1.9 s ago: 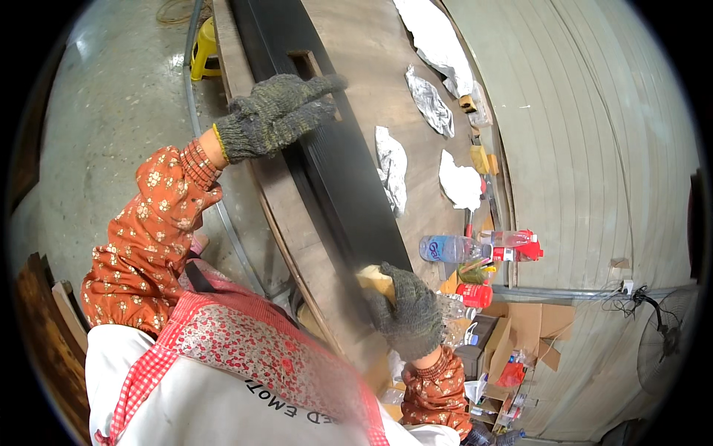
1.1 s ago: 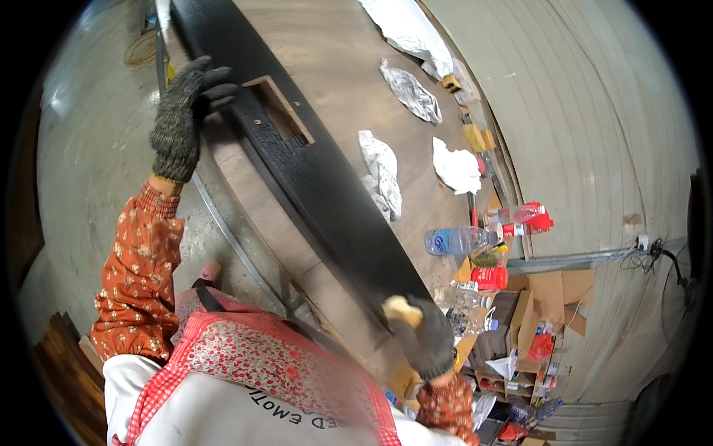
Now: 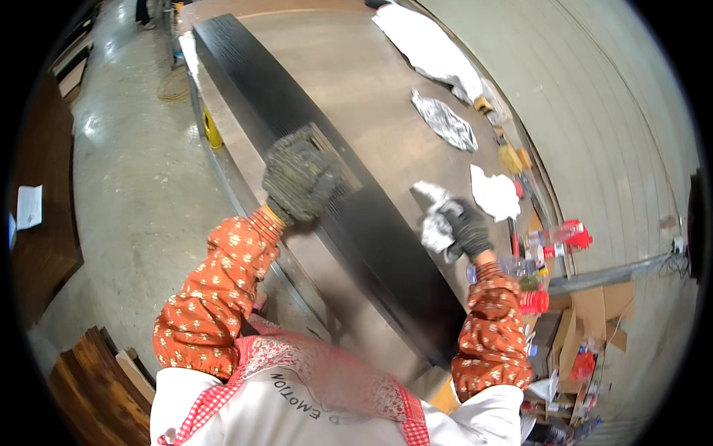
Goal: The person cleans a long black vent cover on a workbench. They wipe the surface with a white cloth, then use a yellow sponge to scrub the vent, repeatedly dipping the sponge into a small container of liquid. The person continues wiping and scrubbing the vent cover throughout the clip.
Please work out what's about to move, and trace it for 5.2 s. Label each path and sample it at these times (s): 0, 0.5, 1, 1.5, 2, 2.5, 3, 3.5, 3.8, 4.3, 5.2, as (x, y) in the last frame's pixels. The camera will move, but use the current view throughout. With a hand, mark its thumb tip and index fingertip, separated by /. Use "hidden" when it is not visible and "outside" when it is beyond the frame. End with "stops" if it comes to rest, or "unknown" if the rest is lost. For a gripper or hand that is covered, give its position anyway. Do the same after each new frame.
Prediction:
stained white wiping cloth: (436, 220) (435, 310) (389, 259) (401, 265) (474, 361) (481, 372) (422, 266) (250, 72) (316, 154) (220, 39) (216, 24)
left hand: (332, 176)/(332, 159) (300, 151)/(311, 138) (290, 137)/(300, 130) (293, 138)/(300, 131) (292, 131)/(298, 126) (338, 230)/(350, 202) (420, 303)/(435, 269) (252, 91)/(257, 74) (315, 180)/(323, 163) (223, 47)/(224, 34) (218, 30)/(219, 20)
right hand: (439, 214)/(442, 204) (420, 339)/(430, 323) (378, 302)/(391, 277) (375, 301)/(393, 281) (467, 361)/(480, 356) (481, 379)/(490, 369) (457, 266)/(473, 245) (411, 251)/(421, 233) (358, 246)/(384, 192) (330, 237)/(363, 176) (331, 240)/(360, 187)

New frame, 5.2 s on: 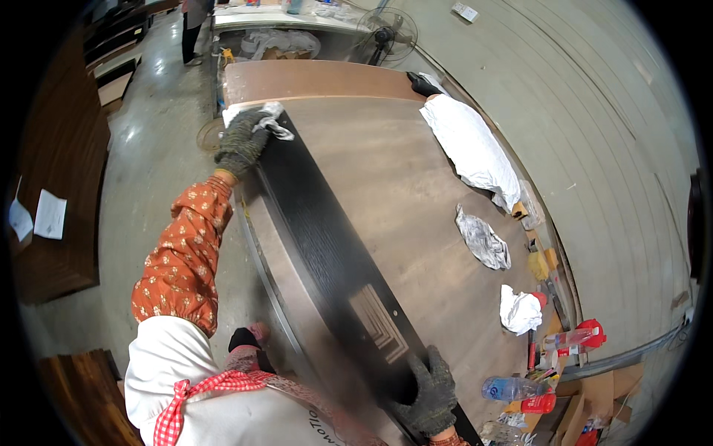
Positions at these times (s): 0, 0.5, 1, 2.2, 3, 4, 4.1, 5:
stained white wiping cloth: (264, 118) (281, 103) (479, 299) (480, 403) stops
clear plastic jug with blue cap and white handle: (508, 445) (508, 445) (508, 445) (508, 445) (508, 445) outside outside outside
left hand: (267, 130)/(267, 115) (312, 69)/(320, 64) (453, 291)/(477, 304) (477, 404)/(481, 396) outside outside/(477, 445) outside/(485, 443) outside
right hand: (382, 397)/(413, 356) (398, 351)/(422, 323) (413, 412)/(435, 406) outside outside (552, 444)/(564, 438) (546, 443)/(555, 436) (517, 408)/(520, 398)

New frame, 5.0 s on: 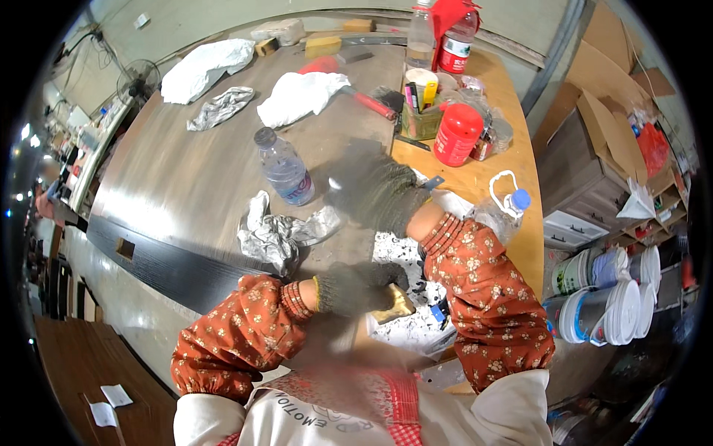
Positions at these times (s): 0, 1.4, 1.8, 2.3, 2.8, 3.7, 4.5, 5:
yellow sponge with black-stained edge: (392, 299) (385, 253) (388, 257) (382, 254) (382, 260) (382, 262) (393, 244) (391, 239)
flat black-stained scraper stick: hidden hidden (450, 225) hidden hidden hidden (425, 244) (451, 236)
left hand: (390, 302)/(407, 286) (375, 260)/(387, 244) (379, 263)/(390, 242) (376, 261)/(386, 239) (382, 267)/(392, 244) (376, 268)/(388, 246) (383, 260)/(392, 243) (375, 263)/(389, 250)
right hand: (330, 193)/(327, 176) (475, 251)/(478, 240) (473, 235)/(475, 225) (445, 207)/(442, 190) (473, 298)/(469, 288) (440, 257)/(447, 238) (456, 257)/(451, 244) (456, 258)/(460, 237)

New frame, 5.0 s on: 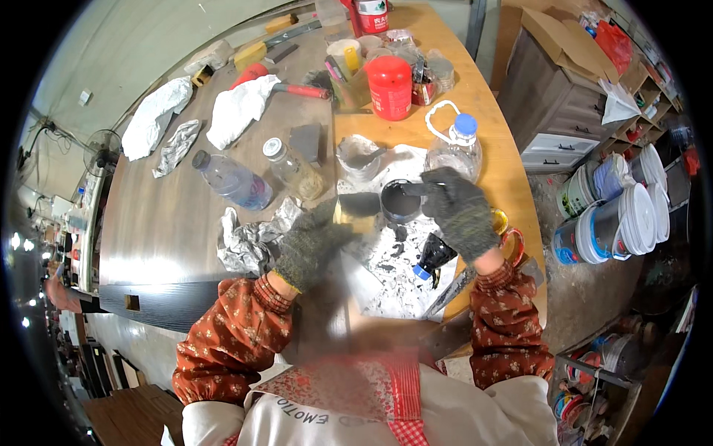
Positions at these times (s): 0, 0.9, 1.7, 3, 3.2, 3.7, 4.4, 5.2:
yellow sponge with black-stained edge: (358, 212) (356, 208) (347, 196) (343, 193) (351, 195) (341, 191) (345, 197) (345, 197)
flat black-stained scraper stick: (414, 190) (399, 190) hidden hidden (400, 175) (396, 176) (389, 179) (372, 198)
left hand: (343, 240)/(354, 223) (352, 228)/(359, 200) (337, 217)/(341, 193) (355, 224)/(360, 190) (358, 231)/(362, 199) (336, 215)/(343, 189) (343, 231)/(358, 203) (336, 217)/(344, 193)
right hand: (421, 209)/(418, 187) (420, 197)/(418, 187) (355, 244)/(349, 216) (414, 203)/(414, 186) (425, 204)/(426, 179) (355, 254)/(343, 217) (416, 199)/(405, 186) (363, 262)/(352, 225)

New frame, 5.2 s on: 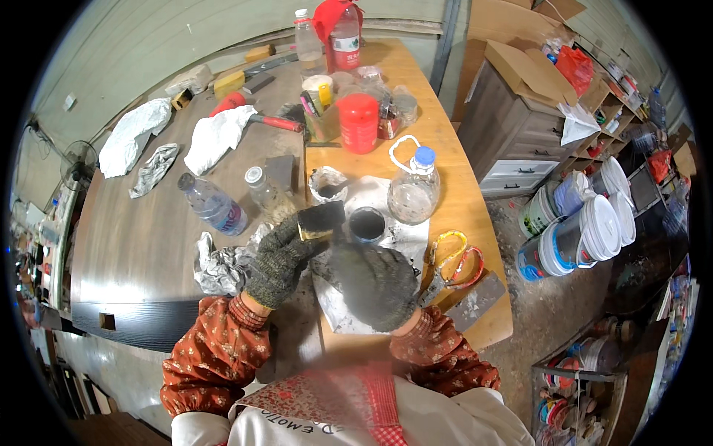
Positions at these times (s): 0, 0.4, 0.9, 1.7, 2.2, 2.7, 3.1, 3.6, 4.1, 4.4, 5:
yellow sponge with black-stained edge: (321, 222) (326, 227) (332, 232) (327, 232) (325, 232) (328, 239) (326, 239) (329, 241) (329, 237) (325, 234) (323, 232)
flat black-stained scraper stick: (347, 220) (339, 229) (344, 232) hidden hidden (398, 260) stops
black-stained cut bottle top with blue cap: hidden hidden hidden (391, 286) (390, 280) (383, 274) stops
left hand: (313, 239)/(320, 219) (324, 248)/(329, 222) (322, 247)/(330, 226) (312, 244)/(321, 221) (311, 245)/(317, 222) (315, 250)/(321, 230) (316, 250)/(321, 233) (314, 264)/(315, 241) (314, 251)/(319, 233) (315, 245)/(322, 226) (314, 248)/(316, 227)
right hand: (338, 280)/(329, 246) (365, 248)/(359, 228) (389, 236)/(376, 224) (402, 278)/(395, 271) (400, 276)/(388, 268) (416, 262)/(411, 247) (414, 247)/(417, 233) (408, 258)/(407, 245) (354, 334)/(347, 324) (409, 322)/(404, 307) (457, 271)/(446, 254)

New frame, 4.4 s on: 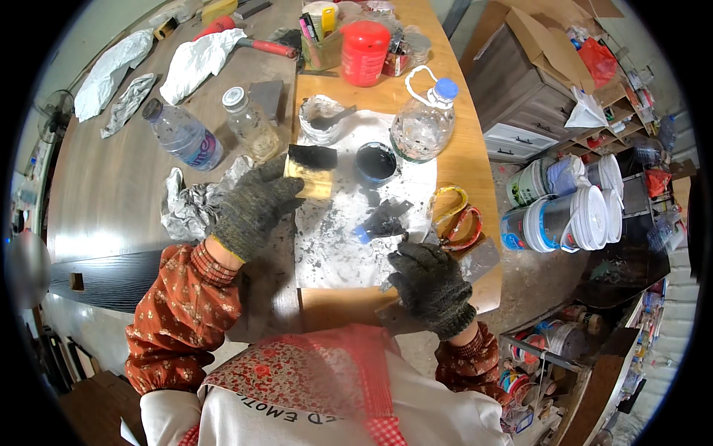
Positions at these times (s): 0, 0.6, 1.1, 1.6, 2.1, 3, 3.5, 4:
yellow sponge with black-stained edge: (311, 171) (309, 169) (313, 171) (312, 168) (312, 171) (304, 162) (303, 149) (389, 162)
clear plastic jug with blue cap and white handle: (423, 125) (423, 125) (423, 125) (423, 125) (423, 125) (406, 133) (375, 147) (375, 147)
scissors with yellow and red handles: (441, 231) (450, 236) (478, 234) (421, 255) (397, 258) (393, 262) stops
left hand: (298, 183)/(308, 162) (296, 187)/(300, 162) (301, 187)/(307, 166) (298, 182)/(306, 160) (300, 183)/(311, 161) (295, 177)/(304, 150) (293, 175)/(300, 145) (331, 233)/(342, 193)
right hand: (396, 281)/(393, 264) (450, 228)/(440, 208) (503, 221)/(493, 209) (461, 250)/(456, 237) (437, 253)/(436, 223) (434, 100)/(440, 72) (395, 155)/(394, 108) (404, 189)/(399, 152)

